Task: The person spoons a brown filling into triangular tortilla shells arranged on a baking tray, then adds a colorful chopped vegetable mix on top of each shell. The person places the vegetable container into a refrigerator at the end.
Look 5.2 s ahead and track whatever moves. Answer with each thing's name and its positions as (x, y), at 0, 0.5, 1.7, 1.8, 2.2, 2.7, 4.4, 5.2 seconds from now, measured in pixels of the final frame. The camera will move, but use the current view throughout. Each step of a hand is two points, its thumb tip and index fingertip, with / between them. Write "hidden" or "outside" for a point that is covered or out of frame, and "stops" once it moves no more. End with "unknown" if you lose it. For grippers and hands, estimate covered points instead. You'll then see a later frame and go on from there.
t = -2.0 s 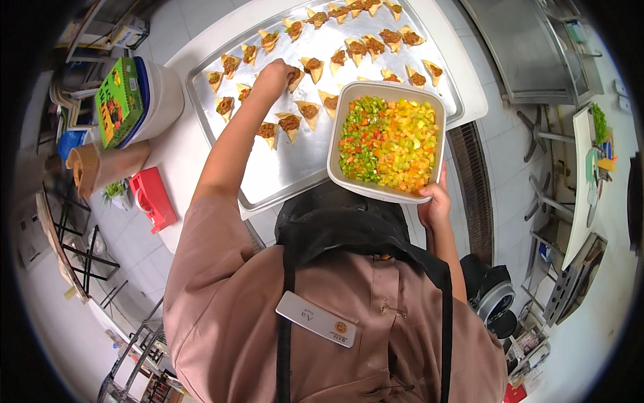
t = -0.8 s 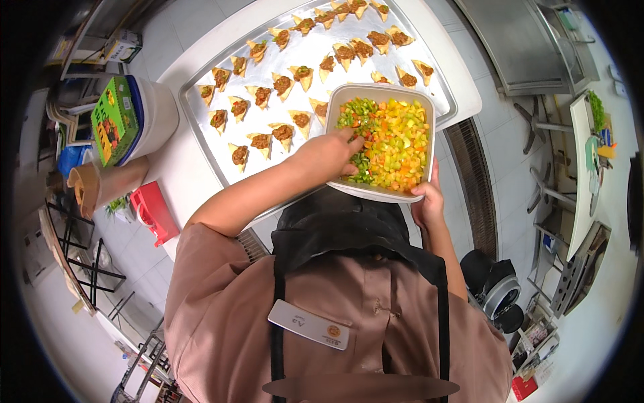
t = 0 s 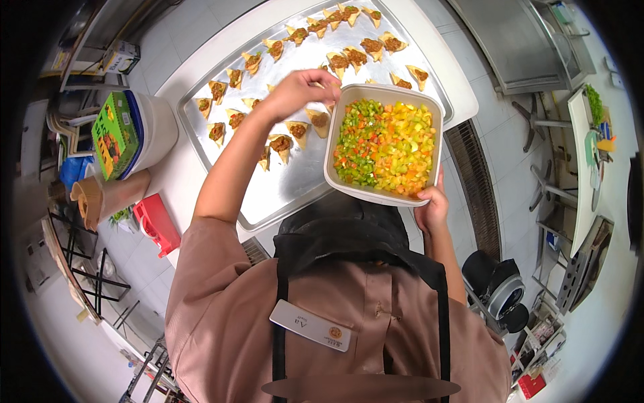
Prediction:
square plastic container of chopped vegetables: (384, 144) (390, 147) (389, 145) (387, 147) (385, 146) (389, 145) (388, 142) (374, 157)
left hand: (337, 94)/(338, 90) (299, 80)/(299, 76) (364, 159)/(374, 143) (358, 157)/(367, 149) (367, 133)/(371, 128) (309, 63)/(309, 59) (372, 157)/(375, 136) (363, 169)/(360, 159)

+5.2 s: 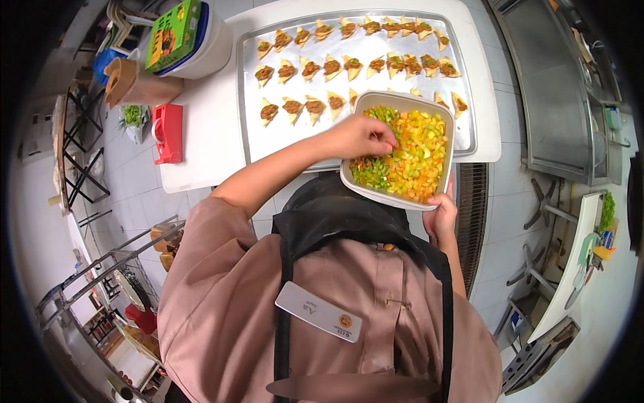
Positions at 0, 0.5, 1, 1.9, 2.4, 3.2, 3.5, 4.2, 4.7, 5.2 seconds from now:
square plastic container of chopped vegetables: (399, 150) (401, 153) (402, 153) (404, 152) (405, 153) (411, 153) stops
left hand: (387, 152)/(388, 145) (290, 91)/(290, 88) (291, 89)/(292, 86) (347, 85)/(352, 72) (369, 162)/(376, 160) (350, 78)/(352, 73) (362, 78)/(365, 75) (381, 79)/(384, 74) (388, 151)/(399, 146) (395, 100)/(397, 99)

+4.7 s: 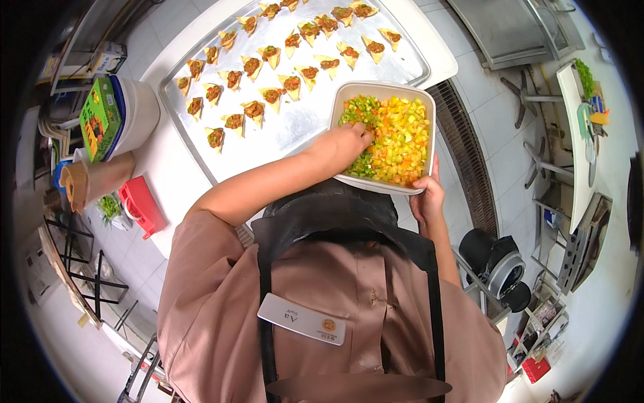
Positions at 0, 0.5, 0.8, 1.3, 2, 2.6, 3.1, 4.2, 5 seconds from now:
square plastic container of chopped vegetables: (383, 137) (382, 135) (383, 136) (385, 135) (383, 135) (385, 134) (386, 129) (388, 119) (393, 111)
left hand: (354, 148)/(363, 136) (335, 88)/(338, 84) (303, 74)/(304, 70) (322, 68)/(326, 62) (348, 154)/(355, 147) (337, 65)/(336, 63) (308, 74)/(310, 70) (322, 57)/(332, 49) (369, 128)/(381, 114)
right hand: (418, 183)/(426, 143) (416, 183)/(424, 145) (417, 182)/(426, 147) (418, 182)/(426, 146) (418, 183)/(424, 142) (417, 183)/(427, 147) (421, 177)/(428, 140) (426, 161)/(429, 125) (428, 149)/(430, 115)

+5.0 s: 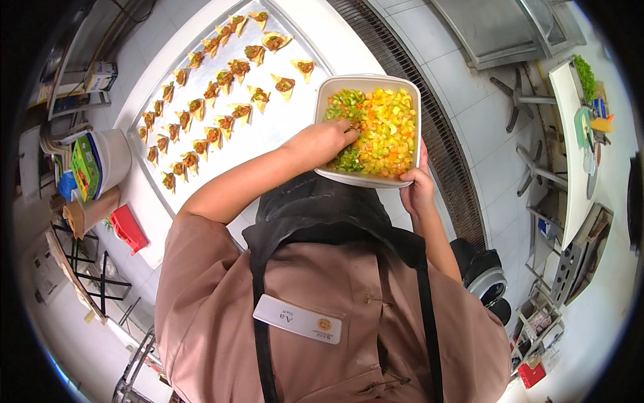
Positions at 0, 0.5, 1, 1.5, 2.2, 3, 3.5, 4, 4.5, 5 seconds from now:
square plastic container of chopped vegetables: (368, 130) (369, 127) (367, 135) (336, 116) (296, 90) (282, 115) (266, 93) (232, 98) (201, 137) (188, 133)
left hand: (342, 150)/(355, 133) (309, 71)/(307, 66) (289, 73)/(292, 68) (315, 139)/(325, 125) (262, 128)/(235, 105) (218, 106)/(230, 105) (178, 114)/(169, 106) (192, 136)/(191, 124) (181, 168)/(183, 155) (144, 135)/(148, 127)
right hand: (406, 175)/(413, 132) (405, 169)/(413, 131) (400, 181)/(410, 141) (381, 149)/(376, 110) (355, 130)/(351, 80) (355, 114)/(327, 94) (330, 108)/(320, 67) (289, 115)/(288, 71) (233, 158)/(236, 118) (212, 155)/(218, 121)

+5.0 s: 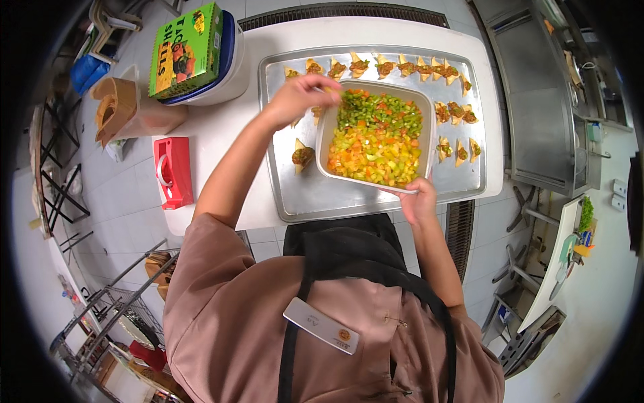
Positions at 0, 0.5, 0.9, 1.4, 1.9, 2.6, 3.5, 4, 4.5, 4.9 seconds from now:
square plastic container of chopped vegetables: (375, 137) (399, 156) (405, 164) (408, 168) (413, 171) (413, 147) (414, 157) stops
left hand: (334, 98)/(337, 92) (293, 72)/(294, 65) (296, 77)/(301, 68) (312, 66)/(314, 60) (334, 68)/(336, 62) (389, 165)/(396, 151) (344, 62)/(343, 58) (347, 53)/(350, 50) (347, 56)/(352, 52) (389, 96)/(391, 92)
right hand: (411, 186)/(414, 152) (429, 210)/(431, 178) (435, 220)/(438, 184) (438, 224)/(442, 188) (441, 227)/(446, 191) (437, 200)/(445, 166) (434, 214)/(435, 183) (433, 216)/(435, 186) (430, 215)/(433, 187) (431, 211)/(434, 182)

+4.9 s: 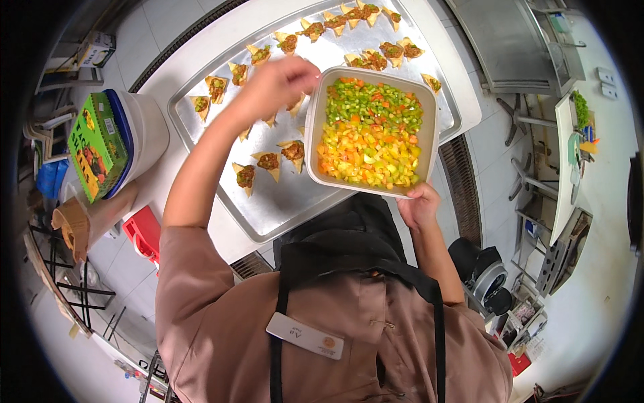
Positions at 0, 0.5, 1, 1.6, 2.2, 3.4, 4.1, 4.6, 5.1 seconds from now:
square plastic container of chopped vegetables: (371, 132) (374, 115) (393, 96) (424, 101) (425, 98) (413, 82) stops
left hand: (308, 82)/(310, 74) (354, 144)/(358, 131) (336, 60)/(334, 55) (281, 49)/(279, 45) (295, 35)/(295, 32) (419, 103)/(421, 93) (314, 33)/(308, 24) (316, 34)/(313, 30) (428, 100)/(431, 87)
right hand: (413, 192)/(406, 154) (418, 168)/(408, 129) (441, 142)/(430, 104) (469, 149)/(455, 117) (471, 146)/(455, 115) (460, 125)/(448, 92) (461, 128)/(449, 96) (460, 127)/(451, 97) (460, 122)/(450, 92)

